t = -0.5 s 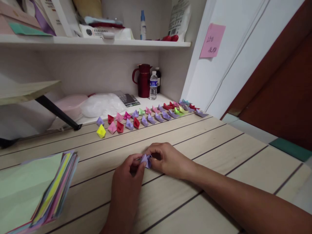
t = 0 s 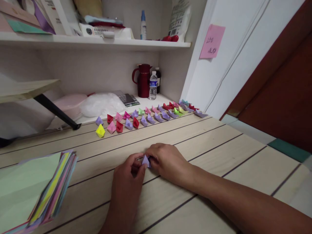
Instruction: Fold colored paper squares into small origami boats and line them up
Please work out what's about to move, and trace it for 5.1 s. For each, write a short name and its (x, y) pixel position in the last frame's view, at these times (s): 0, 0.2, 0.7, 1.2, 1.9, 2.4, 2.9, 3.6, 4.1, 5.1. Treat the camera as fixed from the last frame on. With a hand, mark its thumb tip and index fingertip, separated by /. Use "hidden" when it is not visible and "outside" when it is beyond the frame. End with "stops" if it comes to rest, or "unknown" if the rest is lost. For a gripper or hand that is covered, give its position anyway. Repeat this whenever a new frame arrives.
purple origami paper boat: (146, 161) (148, 160) (147, 165) (150, 168) (150, 167) (153, 172) (155, 174) (154, 171) (151, 168) (146, 169)
left hand: (146, 164)/(145, 157) (145, 164)/(143, 157) (148, 167)/(147, 158) (149, 165)/(148, 163) (146, 167)/(147, 164) (148, 176)/(150, 172) (154, 177)/(153, 171) (154, 174)/(150, 174) (148, 170)/(147, 166) (145, 171)/(141, 171)
right hand: (152, 161)/(147, 163) (152, 159)/(151, 162) (151, 162)/(149, 164) (149, 166)/(148, 167) (150, 161)/(150, 166) (153, 165)/(152, 171) (153, 165)/(152, 172) (152, 167)/(155, 174) (156, 177)/(150, 176) (154, 169)/(144, 161)

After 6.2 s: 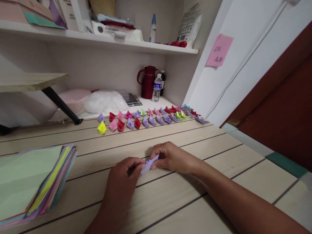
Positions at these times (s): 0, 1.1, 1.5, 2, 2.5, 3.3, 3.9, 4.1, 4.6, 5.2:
purple origami paper boat: (150, 164) (147, 160) (148, 164) (146, 165) (145, 171) (149, 169) (149, 166) (148, 167) (147, 168) (145, 169)
left hand: (143, 164)/(145, 165) (143, 162)/(141, 170) (144, 164)/(141, 175) (133, 155)/(128, 155) (137, 172)/(136, 160) (137, 177)/(146, 173) (139, 177)/(143, 177) (140, 177)/(143, 177) (140, 176)/(143, 177) (140, 176)/(143, 171)
right hand: (150, 169)/(151, 165) (149, 160)/(152, 160) (151, 161)/(154, 163) (149, 160)/(152, 161) (151, 168)/(152, 169) (152, 169)/(152, 169) (151, 173)/(147, 160) (154, 168)/(150, 162) (153, 168)/(151, 172) (150, 168)/(149, 172)

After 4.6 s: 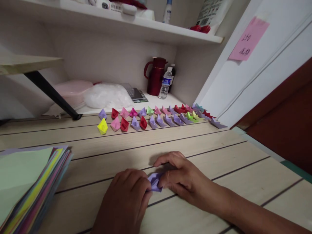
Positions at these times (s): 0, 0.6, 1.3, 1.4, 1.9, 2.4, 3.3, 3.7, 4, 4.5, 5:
left hand: (146, 190)/(150, 194) (145, 190)/(149, 185) (144, 186)/(150, 188) (144, 187)/(149, 189) (147, 175)/(142, 185) (147, 167)/(143, 176) (136, 206)/(150, 182) (139, 209)/(154, 184) (138, 209)/(152, 184) outside/(162, 192) outside/(158, 191)
right hand: (164, 184)/(161, 190) (159, 184)/(158, 189) (159, 181)/(164, 181) (159, 180)/(164, 181) (161, 179)/(160, 181) (166, 181)/(158, 191) (165, 180)/(156, 189) (166, 179)/(157, 188) (167, 179)/(157, 189) (167, 185)/(154, 187) (168, 224)/(153, 183)

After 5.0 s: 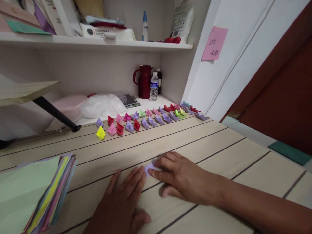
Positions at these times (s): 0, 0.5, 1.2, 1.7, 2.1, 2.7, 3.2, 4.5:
purple origami paper boat: (150, 168) (148, 170) (146, 172) (144, 172) (146, 170) (148, 169) (145, 162) (148, 167)
left hand: (149, 216)/(150, 177) (146, 214)/(147, 179) (132, 207)/(141, 179) (129, 205)/(133, 172) (134, 177)/(134, 150) (136, 182)/(140, 164) (135, 181)/(137, 161) (134, 178)/(142, 176)
right hand: (160, 200)/(147, 173) (160, 219)/(148, 175) (162, 181)/(154, 162) (156, 177)/(148, 156) (160, 176)/(158, 167) (160, 179)/(155, 166) (158, 162)/(155, 163) (157, 166)/(155, 167)

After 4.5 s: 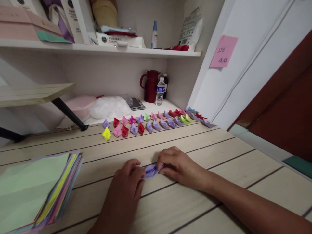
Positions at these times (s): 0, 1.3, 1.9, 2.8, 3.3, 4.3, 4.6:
purple origami paper boat: (151, 171) (149, 173) (160, 182) (161, 184) (161, 186) (158, 179) (158, 179)
left hand: (137, 180)/(145, 180) (137, 182)/(142, 183) (146, 187)/(151, 191) (149, 191)/(154, 195) (149, 193)/(153, 197) (148, 185)/(153, 192) (150, 186)/(154, 193)
right hand: (160, 171)/(159, 171) (160, 173)/(157, 175) (158, 170)/(155, 168) (160, 178)/(157, 181) (160, 178)/(158, 183) (159, 185)/(160, 180) (160, 186)/(159, 177)

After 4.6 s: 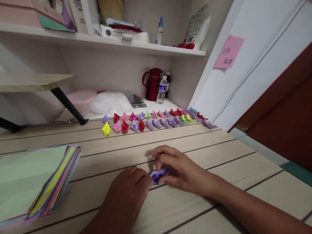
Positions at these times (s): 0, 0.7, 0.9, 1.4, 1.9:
left hand: (148, 183)/(152, 189) (144, 185)/(152, 179) (147, 186)/(153, 182) (146, 185)/(152, 181) (146, 185)/(153, 179)
right hand: (159, 183)/(158, 173) (157, 178)/(155, 181) (157, 176)/(155, 180) (154, 180)/(155, 180) (170, 168)/(163, 162)

